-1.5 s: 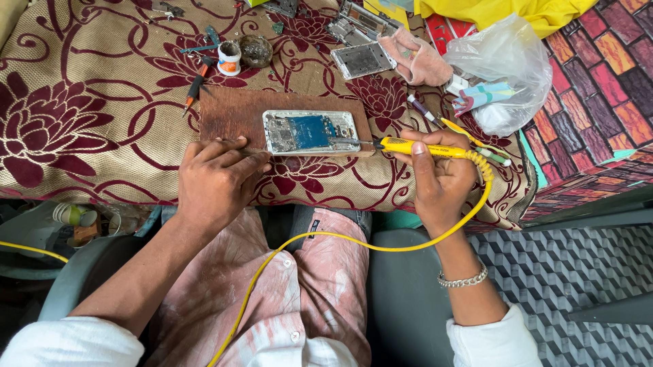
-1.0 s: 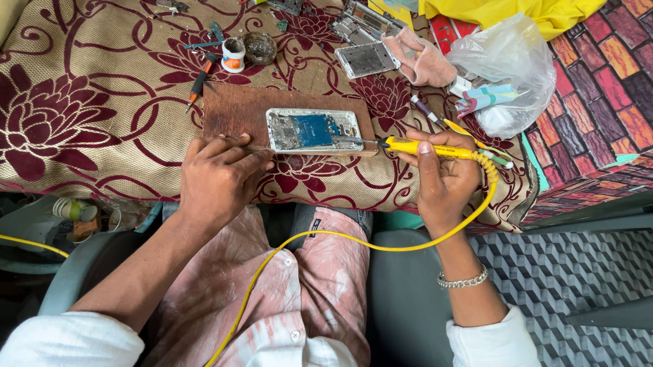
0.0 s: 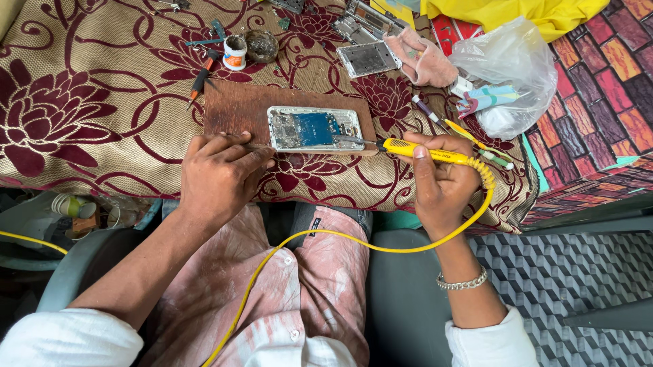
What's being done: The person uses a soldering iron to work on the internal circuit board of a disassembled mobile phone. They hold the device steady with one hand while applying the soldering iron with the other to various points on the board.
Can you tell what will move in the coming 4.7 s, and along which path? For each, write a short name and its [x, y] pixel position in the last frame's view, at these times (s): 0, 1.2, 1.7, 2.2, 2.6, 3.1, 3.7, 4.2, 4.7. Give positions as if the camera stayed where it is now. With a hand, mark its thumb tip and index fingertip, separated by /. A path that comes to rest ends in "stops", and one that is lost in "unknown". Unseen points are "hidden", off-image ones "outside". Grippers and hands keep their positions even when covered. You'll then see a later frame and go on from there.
right hand: [420, 149]/[431, 142] [435, 141]/[440, 138] [437, 138]/[441, 136] [436, 139]/[440, 136] [434, 138]/[440, 136] [437, 139]/[443, 136] [435, 139]/[440, 136] [434, 139]/[441, 135] [421, 152]/[433, 145]

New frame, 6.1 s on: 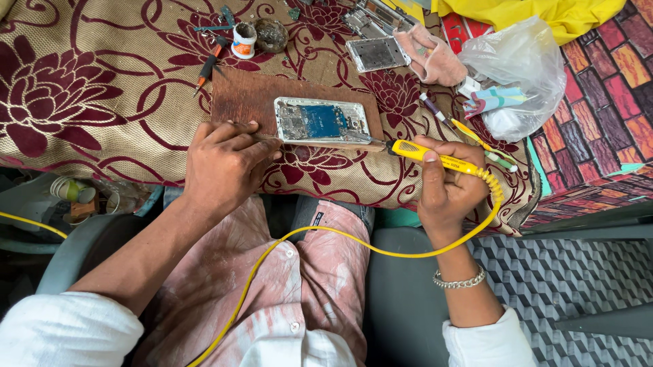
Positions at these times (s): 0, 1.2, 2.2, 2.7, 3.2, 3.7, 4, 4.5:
yellow soldering iron: [424, 155] [425, 155] [428, 151] [431, 149] stops
right hand: [432, 153]/[444, 148] [433, 151]/[443, 147] [440, 144]/[446, 142] [446, 142]/[448, 141] [448, 141]/[451, 140] [455, 138]/[455, 138] [450, 138]/[452, 138] [445, 140]/[449, 139]

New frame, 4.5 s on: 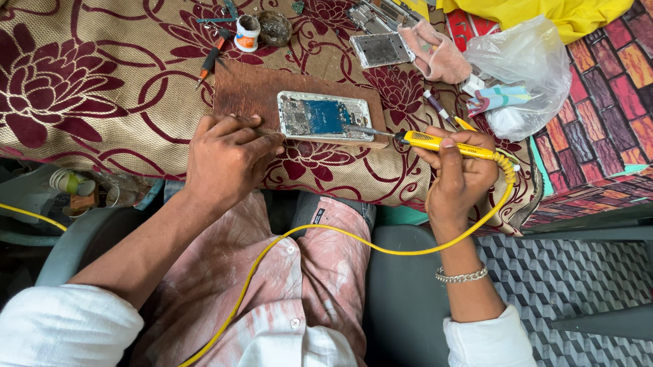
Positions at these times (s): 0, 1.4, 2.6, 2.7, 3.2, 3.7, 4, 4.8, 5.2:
yellow soldering iron: [435, 144] [425, 159] [427, 154] [429, 152] stops
right hand: [449, 138]/[453, 137] [423, 159]/[437, 150] [432, 152]/[446, 146] [435, 151]/[448, 144] [434, 149]/[448, 143] [436, 147]/[449, 142] [437, 147]/[449, 142] [440, 146]/[451, 143] [444, 146]/[456, 140]

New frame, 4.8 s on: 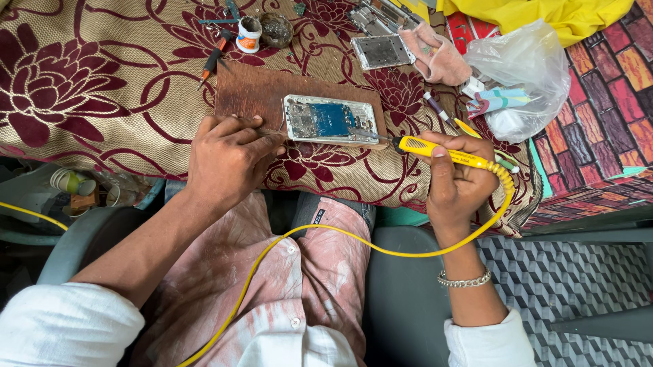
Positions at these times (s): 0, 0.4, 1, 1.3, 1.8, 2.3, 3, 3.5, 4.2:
yellow soldering iron: [432, 150] [434, 150] [435, 150] [435, 150] [437, 150] [437, 149] [439, 148] [439, 146] [444, 143]
right hand: [441, 148]/[451, 144] [444, 147]/[456, 142] [448, 145]/[458, 142] [446, 146]/[458, 142] [448, 144]/[458, 141] [450, 142]/[459, 139] [454, 139]/[461, 138] [457, 139]/[462, 137] [463, 137]/[467, 135]

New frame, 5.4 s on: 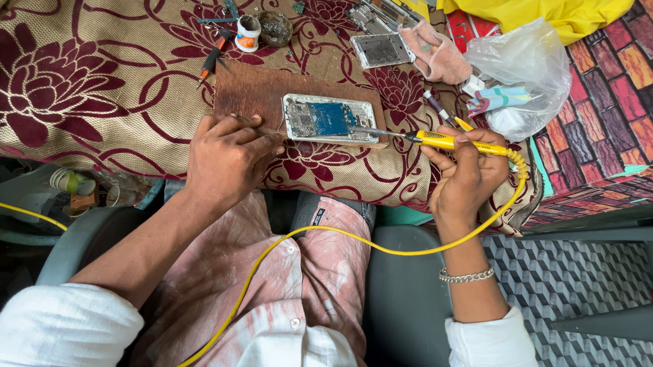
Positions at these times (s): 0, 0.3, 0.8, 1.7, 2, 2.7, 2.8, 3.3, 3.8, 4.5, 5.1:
yellow soldering iron: [445, 142] [442, 141] [440, 143] [413, 141] [398, 144] [398, 144] [399, 144] [398, 145] [397, 146] [401, 144] [443, 137]
right hand: [463, 135]/[467, 133] [460, 134]/[464, 133] [458, 135]/[461, 134] [431, 137]/[431, 133] [414, 141]/[417, 136] [417, 140]/[418, 136] [417, 140]/[418, 136] [414, 142]/[418, 139] [414, 141]/[418, 139] [420, 140]/[422, 136] [468, 129]/[463, 131]

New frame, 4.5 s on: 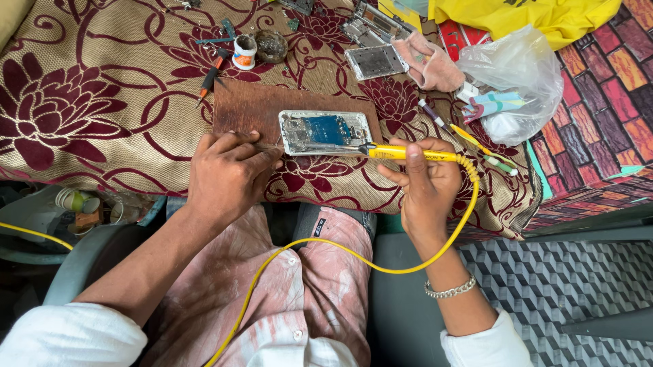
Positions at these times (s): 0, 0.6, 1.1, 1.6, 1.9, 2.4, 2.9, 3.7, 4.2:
yellow soldering iron: [396, 152] [437, 143] stops
right hand: [414, 147]/[416, 144] [460, 135]/[456, 137] stops

